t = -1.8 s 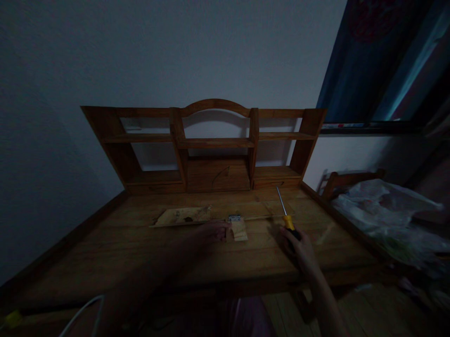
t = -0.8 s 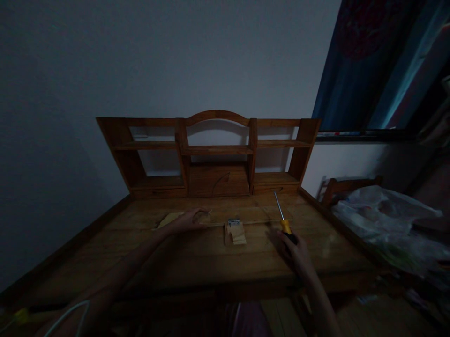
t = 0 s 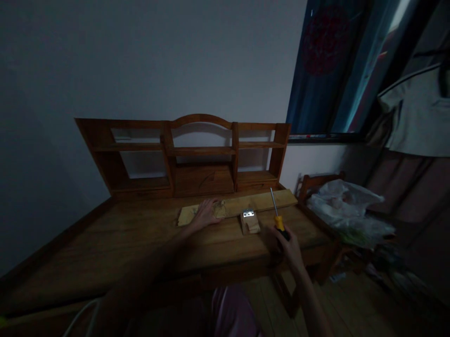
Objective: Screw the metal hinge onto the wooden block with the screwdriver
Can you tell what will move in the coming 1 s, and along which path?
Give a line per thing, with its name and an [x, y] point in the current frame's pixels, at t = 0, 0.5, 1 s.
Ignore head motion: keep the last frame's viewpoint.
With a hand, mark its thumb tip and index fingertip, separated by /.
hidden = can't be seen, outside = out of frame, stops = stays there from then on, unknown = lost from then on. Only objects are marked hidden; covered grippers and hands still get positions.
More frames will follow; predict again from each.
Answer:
yellow and black screwdriver: [279, 223] [314, 230] [311, 226]
long wooden plank: [238, 206] [260, 199] [259, 201]
small wooden block with metal hinge: [250, 222] [276, 213] [274, 212]
left hand: [221, 218]/[219, 201] [249, 210]/[246, 194] [249, 210]/[244, 196]
right hand: [273, 229]/[275, 232] [311, 236]/[309, 238] [313, 231]/[316, 230]

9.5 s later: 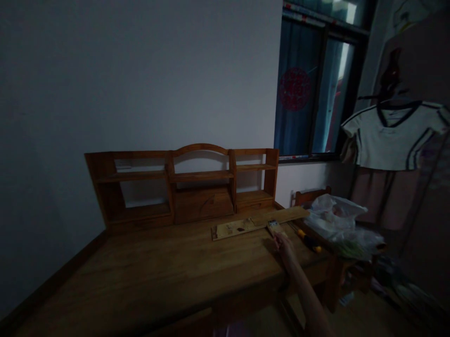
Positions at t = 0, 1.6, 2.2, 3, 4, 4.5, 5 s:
yellow and black screwdriver: [302, 235] [302, 235] [301, 234] [235, 200] [227, 212] [221, 213] [215, 218]
long wooden plank: [262, 221] [187, 235] [171, 255] [191, 245] [190, 248] [192, 244] [192, 244]
small wooden block with metal hinge: [276, 229] [207, 245] [194, 267] [209, 254] stops
right hand: [277, 233]/[276, 242] [272, 239]/[272, 244] [304, 240]/[308, 242] [241, 202]/[253, 195] [230, 209]/[241, 204] [221, 215]/[222, 216] [213, 222]/[214, 223]

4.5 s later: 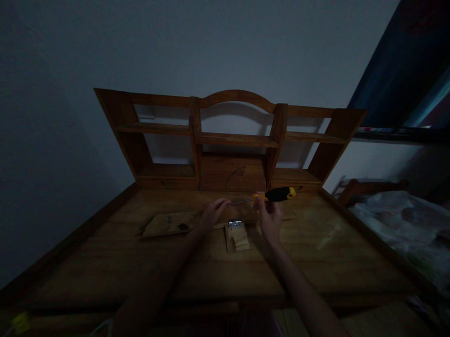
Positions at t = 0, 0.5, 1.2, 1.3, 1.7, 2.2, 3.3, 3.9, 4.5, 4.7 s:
yellow and black screwdriver: [262, 197] [252, 201] [247, 199] [247, 199] [236, 199] [232, 191] [234, 190] [234, 189] [237, 189] [238, 192]
left hand: [229, 202]/[231, 206] [227, 201]/[229, 204] [227, 198]/[229, 201] [226, 191]/[229, 192] [255, 175]/[260, 180] [238, 173]/[233, 175] [245, 168]/[232, 170] [234, 175]/[241, 169] [248, 172]/[237, 171] [238, 182]/[241, 171]
right hand: [259, 198]/[259, 197] [246, 203]/[247, 203] [241, 203]/[245, 197] [240, 203]/[243, 197] [233, 210]/[232, 203] [239, 207]/[234, 206] [243, 209]/[238, 208] [253, 195]/[250, 198] [249, 211]/[245, 203] [248, 216]/[244, 204]

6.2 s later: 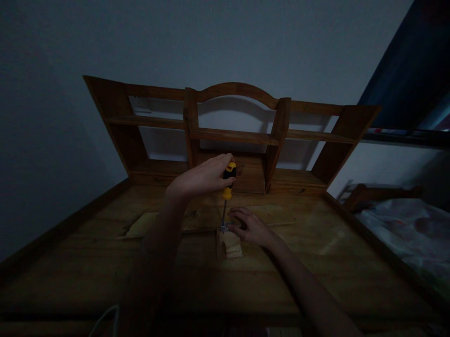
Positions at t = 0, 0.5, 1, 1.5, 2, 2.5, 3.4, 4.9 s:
left hand: [235, 179]/[233, 171] [240, 178]/[230, 172] [234, 183]/[235, 174] [231, 187]/[243, 178] [241, 185]/[243, 175] [239, 174]/[227, 171] [238, 187]/[242, 172] [241, 177]/[228, 177]

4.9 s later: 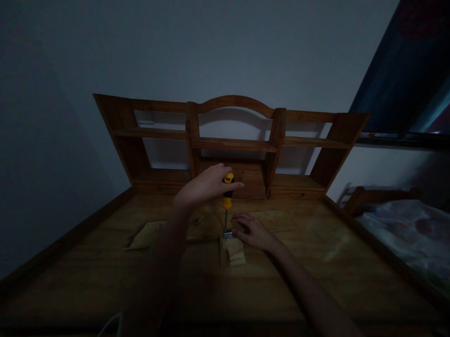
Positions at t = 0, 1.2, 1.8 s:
left hand: [242, 185]/[229, 184] [243, 181]/[238, 184] [240, 179]/[239, 184]

